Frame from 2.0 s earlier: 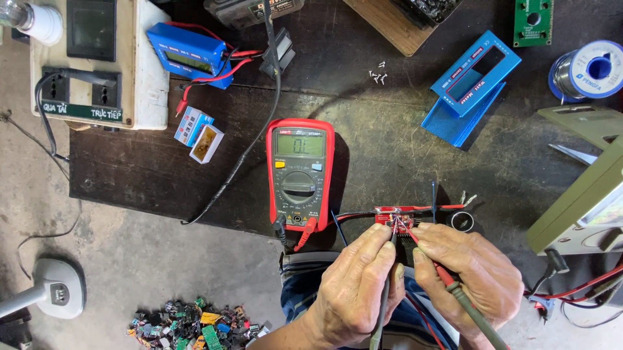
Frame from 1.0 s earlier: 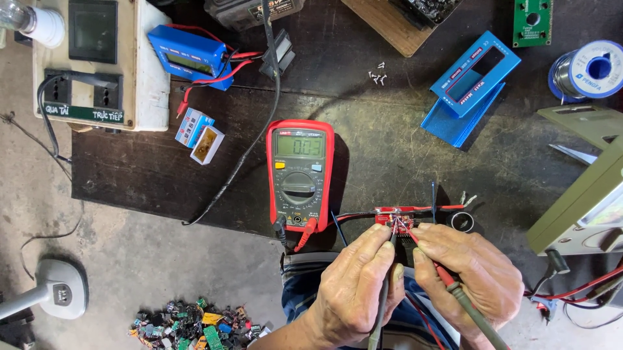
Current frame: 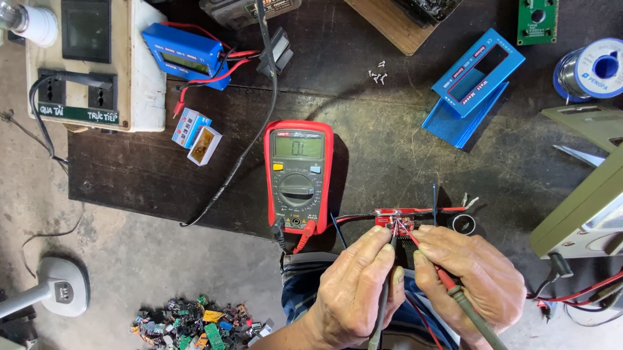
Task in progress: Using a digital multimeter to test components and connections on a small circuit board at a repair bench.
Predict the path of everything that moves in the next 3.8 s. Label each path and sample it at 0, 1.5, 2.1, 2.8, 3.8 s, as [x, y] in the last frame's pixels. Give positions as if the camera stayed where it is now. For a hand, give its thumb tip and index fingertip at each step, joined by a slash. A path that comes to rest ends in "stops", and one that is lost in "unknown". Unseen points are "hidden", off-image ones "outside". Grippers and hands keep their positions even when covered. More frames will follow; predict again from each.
black multimeter probe: [384, 294] [385, 293] [385, 293] [377, 301] outside
red multimeter probe: [454, 289] [455, 287] [454, 287] [451, 290] [451, 310]
left hand: [400, 270]/[390, 248] [400, 270]/[392, 247] [399, 271]/[391, 248] [390, 276]/[385, 252] outside
right hand: [415, 252]/[421, 248] [417, 249]/[422, 246] [418, 253]/[422, 246] [415, 248]/[413, 245] [423, 272]/[466, 270]

